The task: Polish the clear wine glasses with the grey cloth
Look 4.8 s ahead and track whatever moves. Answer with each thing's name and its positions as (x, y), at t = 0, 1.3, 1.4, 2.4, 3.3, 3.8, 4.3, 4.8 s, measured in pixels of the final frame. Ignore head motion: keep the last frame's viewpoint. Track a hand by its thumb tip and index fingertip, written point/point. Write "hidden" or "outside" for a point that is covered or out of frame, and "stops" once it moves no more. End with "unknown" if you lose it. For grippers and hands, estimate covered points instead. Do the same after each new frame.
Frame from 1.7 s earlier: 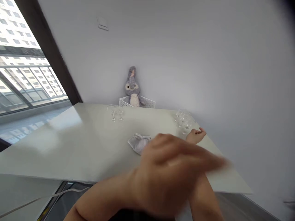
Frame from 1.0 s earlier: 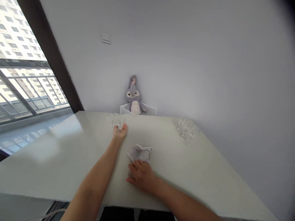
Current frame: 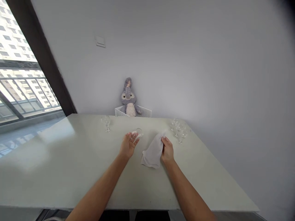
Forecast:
grey cloth: (153, 152) (141, 154) (142, 156) (142, 154) (155, 150) (145, 143) (146, 140) (145, 152)
clear wine glass: (136, 134) (137, 146) (137, 147) (139, 147) (149, 145) (143, 146) (143, 139) (139, 142)
left hand: (130, 133)/(131, 134) (139, 142)/(143, 142) (138, 141)/(143, 143) (140, 143)/(144, 141) (144, 149)/(144, 145) (142, 153)/(141, 155) (142, 146)/(144, 142) (144, 144)/(140, 136)
right hand: (162, 138)/(161, 138) (139, 155)/(138, 153) (138, 156)/(138, 154) (141, 152)/(142, 155) (155, 145)/(155, 150) (146, 147)/(143, 144) (147, 144)/(141, 144) (144, 148)/(145, 151)

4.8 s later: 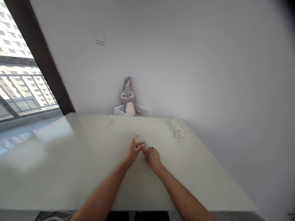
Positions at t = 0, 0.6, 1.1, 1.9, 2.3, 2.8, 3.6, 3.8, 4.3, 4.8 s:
grey cloth: (145, 152) (134, 155) (141, 163) (147, 159) (146, 159) (140, 159) (141, 153) (145, 145) (138, 153) (141, 154)
clear wine glass: (140, 142) (121, 136) (139, 143) (183, 140) (183, 140) (185, 143) stops
clear wine glass: (106, 123) (106, 123) (106, 123) (106, 123) (106, 123) (106, 123) (122, 127) (127, 131) (132, 138) (138, 141)
left hand: (144, 144)/(139, 135) (121, 133)/(116, 133) (143, 147)/(137, 136) (149, 159)/(151, 153) (150, 159)/(152, 153) (103, 128)/(108, 128) (117, 125)/(120, 126) (122, 130)/(124, 130) (133, 137)/(133, 133) (140, 143)/(141, 135)
right hand: (144, 148)/(145, 151) (137, 162)/(135, 154) (145, 149)/(144, 143) (184, 147)/(184, 145) (185, 147)/(185, 144) (195, 156)/(195, 155) (138, 163)/(136, 161) (146, 144)/(146, 147) (137, 146)/(136, 137) (144, 144)/(141, 141)

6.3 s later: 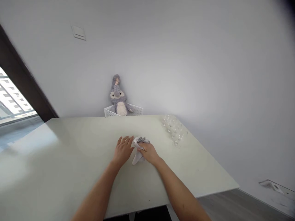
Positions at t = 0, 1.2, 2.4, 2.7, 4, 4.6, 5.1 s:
grey cloth: (139, 149) (145, 145) (132, 147) (125, 158) (126, 158) (126, 159) (145, 154)
clear wine glass: (137, 142) (143, 143) (122, 144) (108, 139) hidden (159, 121) (159, 121)
left hand: (132, 145)/(135, 138) (139, 149)/(139, 145) (125, 138)/(121, 137) (108, 135)/(100, 135) (129, 142)/(124, 134) (124, 142)/(124, 142) (132, 143)/(133, 141)
right hand: (139, 148)/(136, 146) (151, 136)/(148, 139) (132, 155)/(127, 154) (122, 169)/(120, 158) unknown

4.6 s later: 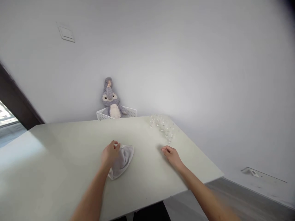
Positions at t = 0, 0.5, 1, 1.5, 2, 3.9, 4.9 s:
grey cloth: (122, 161) (140, 155) (138, 137) (139, 167) (139, 167) (139, 167) (135, 127)
clear wine glass: (169, 136) (169, 136) (169, 136) (169, 136) (163, 130) stops
left hand: (119, 144)/(118, 144) (127, 145)/(128, 143) (123, 145)/(122, 141) (132, 150)/(133, 149) (131, 149)/(133, 148) (130, 147)/(132, 146) (142, 161)/(145, 153)
right hand: (163, 149)/(163, 153) (164, 154)/(161, 153) (138, 139)/(142, 132) (161, 149)/(159, 146) (160, 140)/(160, 140) (160, 137)/(159, 137) (131, 125)/(135, 122)

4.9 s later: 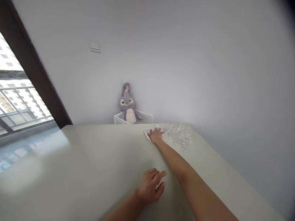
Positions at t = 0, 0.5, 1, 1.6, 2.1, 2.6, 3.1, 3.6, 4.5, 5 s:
grey cloth: (151, 135) (125, 142) (137, 171) (143, 159) (108, 142) (10, 188) (105, 165) (162, 176) (179, 184) (182, 218)
left hand: (163, 184)/(167, 174) (159, 182)/(162, 173) (155, 173)/(156, 163) (152, 163)/(150, 152) (115, 142)/(113, 138) (42, 171)/(27, 175) (114, 166)/(110, 158) (168, 185)/(167, 171) (151, 174)/(153, 166) (168, 200)/(171, 196)
right hand: (148, 133)/(151, 130) (121, 144)/(123, 137) (144, 180)/(138, 174) (163, 172)/(160, 172) (165, 170)/(162, 172) (165, 171)/(162, 172) (170, 166)/(166, 165) (158, 190)/(152, 175) (178, 196)/(170, 180) (186, 149)/(186, 144)

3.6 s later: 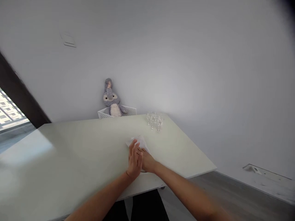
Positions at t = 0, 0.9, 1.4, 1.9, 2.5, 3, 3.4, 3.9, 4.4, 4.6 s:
grey cloth: (138, 150) (150, 153) (147, 171) (141, 162) (140, 164) stops
clear wine glass: (159, 125) (159, 125) (159, 122) (140, 123) (120, 119) stops
clear wine glass: hidden hidden hidden hidden (152, 120) (135, 127) (134, 128) (109, 131) (89, 134) (79, 135)
left hand: (139, 152)/(138, 142) (129, 150)/(131, 144) (141, 164)/(144, 162) (138, 159)/(137, 159) (120, 141)/(121, 140) (121, 142)/(120, 139) (135, 135)/(132, 132) (114, 136)/(114, 135) unknown
right hand: (135, 161)/(131, 152) (149, 162)/(145, 153) (159, 130)/(160, 127) (144, 134)/(143, 130) (149, 126)/(151, 121) (139, 131)/(139, 127) (141, 130)/(141, 128) (139, 131)/(139, 130) stops

